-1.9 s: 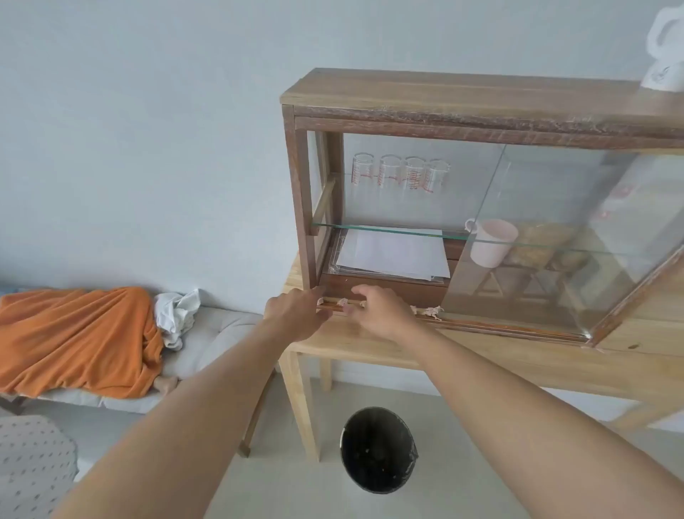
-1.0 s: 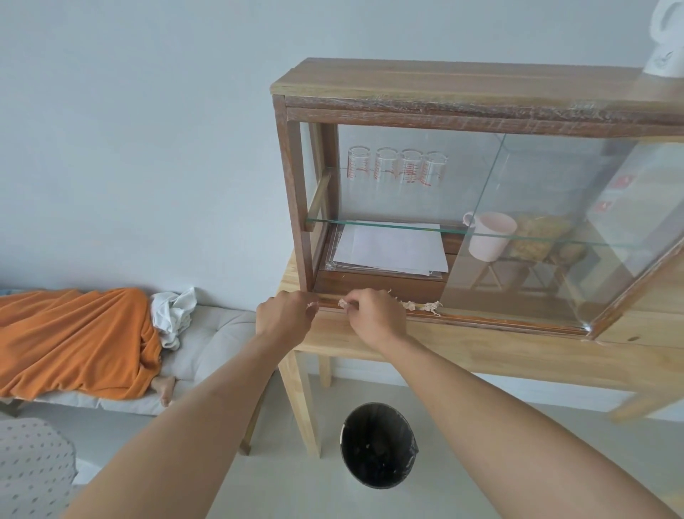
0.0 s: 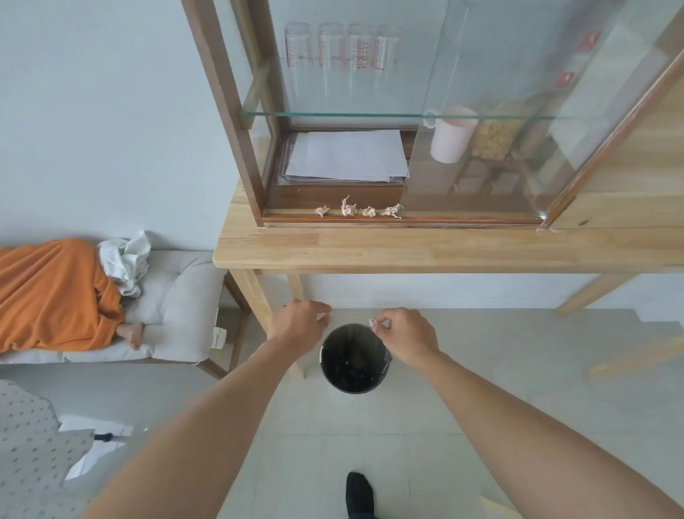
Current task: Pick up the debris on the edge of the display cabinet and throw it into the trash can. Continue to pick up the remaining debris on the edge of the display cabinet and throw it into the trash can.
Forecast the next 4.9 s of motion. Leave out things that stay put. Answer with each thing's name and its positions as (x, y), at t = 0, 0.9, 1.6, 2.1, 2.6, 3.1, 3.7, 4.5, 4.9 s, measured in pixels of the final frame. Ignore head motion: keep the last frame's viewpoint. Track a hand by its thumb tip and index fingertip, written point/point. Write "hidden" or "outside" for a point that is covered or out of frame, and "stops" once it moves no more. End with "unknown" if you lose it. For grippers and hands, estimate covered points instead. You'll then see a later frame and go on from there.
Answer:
small crumpled paper scrap: (322, 211) (322, 211) (322, 211) (322, 211) (321, 211) (320, 220) (326, 284) (342, 320) (344, 328)
small crumpled paper scrap: (347, 208) (347, 208) (347, 208) (347, 208) (343, 209) (342, 213) (376, 279) (372, 323) (360, 341)
left hand: (326, 311)/(330, 307) (347, 317)/(343, 310) (319, 290)/(313, 265) (325, 232)/(320, 210) (327, 213)/(323, 202) (322, 217)/(323, 214) (325, 282)/(326, 277) (342, 318)/(345, 316) (342, 317)/(340, 305)
right hand: (373, 321)/(374, 328) (383, 318)/(386, 310) (376, 293)/(381, 278) (358, 231)/(361, 220) (347, 209)/(348, 205) (355, 220)/(348, 228) (381, 277)/(375, 283) (382, 324)/(377, 330) (378, 316)/(378, 313)

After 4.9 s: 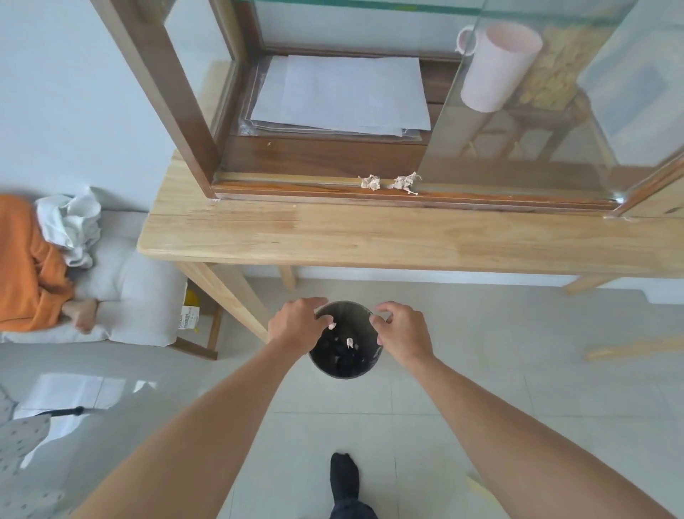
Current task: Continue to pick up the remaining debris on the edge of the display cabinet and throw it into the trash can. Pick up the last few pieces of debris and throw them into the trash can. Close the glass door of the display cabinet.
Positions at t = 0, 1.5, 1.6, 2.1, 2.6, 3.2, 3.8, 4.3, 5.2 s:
small crumpled paper scrap: (371, 183) (371, 183) (371, 183) (373, 184) (346, 237) (326, 323) (340, 329) hidden hidden
small crumpled paper scrap: (405, 183) (405, 183) (402, 185) (397, 186) (386, 228) (376, 316) (364, 320) hidden hidden
left hand: (329, 313)/(327, 297) (336, 197)/(334, 171) (349, 188)/(351, 164) (365, 183)/(371, 178) (336, 227)/(340, 226) (317, 316)/(323, 313) (337, 315)/(335, 301) (325, 316)/(320, 292) (197, 158)/(80, 27)
right hand: (374, 314)/(375, 308) (396, 195)/(398, 175) (397, 183)/(401, 160) (408, 187)/(404, 187) (399, 236)/(393, 228) (379, 320)/(376, 316) (370, 320)/(370, 318) (379, 317)/(385, 300) (494, 152)/(514, 76)

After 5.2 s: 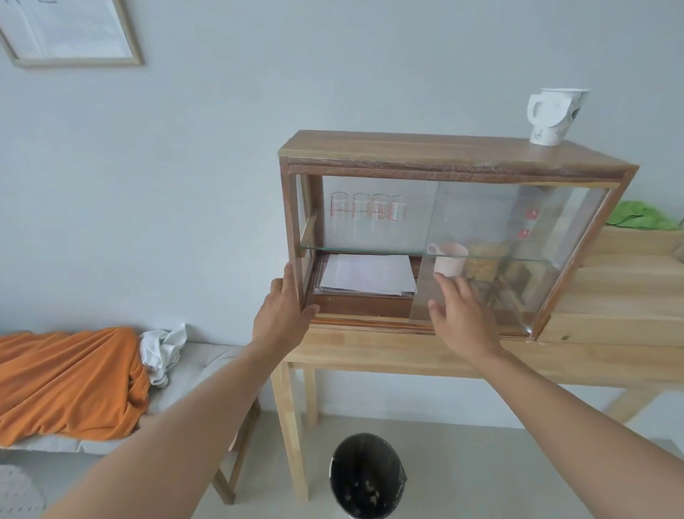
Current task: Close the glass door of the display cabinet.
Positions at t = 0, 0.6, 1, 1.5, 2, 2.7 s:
sliding glass cabinet door: (500, 260) (497, 260) (463, 260) (396, 254) (367, 251) (369, 252)
left hand: (316, 305)/(288, 264) (324, 311)/(289, 257) (318, 315)/(289, 257) (314, 317)/(290, 257) (310, 317)/(290, 257) (329, 304)/(313, 253)
right hand: (435, 304)/(438, 277) (464, 285)/(460, 232) (427, 280)/(422, 229) (371, 275)/(358, 224) (350, 272)/(330, 222) (397, 290)/(382, 244)

